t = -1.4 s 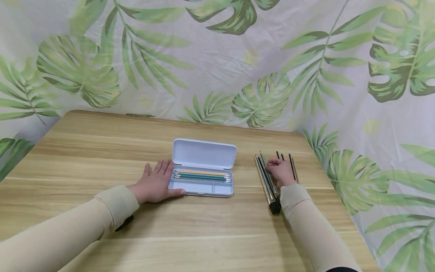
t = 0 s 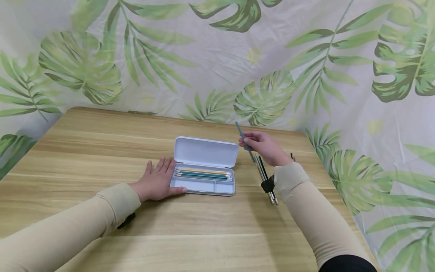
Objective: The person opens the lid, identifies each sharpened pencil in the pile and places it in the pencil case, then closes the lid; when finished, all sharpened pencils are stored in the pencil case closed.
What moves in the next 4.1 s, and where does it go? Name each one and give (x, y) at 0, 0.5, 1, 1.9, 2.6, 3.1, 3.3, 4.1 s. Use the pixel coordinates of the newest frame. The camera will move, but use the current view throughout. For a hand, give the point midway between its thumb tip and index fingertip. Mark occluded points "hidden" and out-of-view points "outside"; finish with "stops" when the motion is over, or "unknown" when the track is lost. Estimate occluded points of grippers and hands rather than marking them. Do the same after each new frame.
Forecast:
teal sharpened pencil: (245, 142) (215, 152) (206, 161) (202, 174) hidden hidden hidden hidden
right hand: (234, 138) (204, 150) (196, 161) (203, 163) (253, 157) (256, 163) (254, 163) (250, 167)

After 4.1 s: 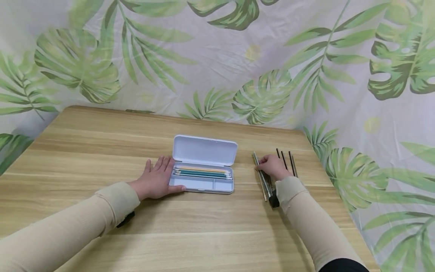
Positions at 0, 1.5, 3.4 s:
teal sharpened pencil: (262, 174) (216, 150) hidden
right hand: (249, 165) (203, 146) unknown

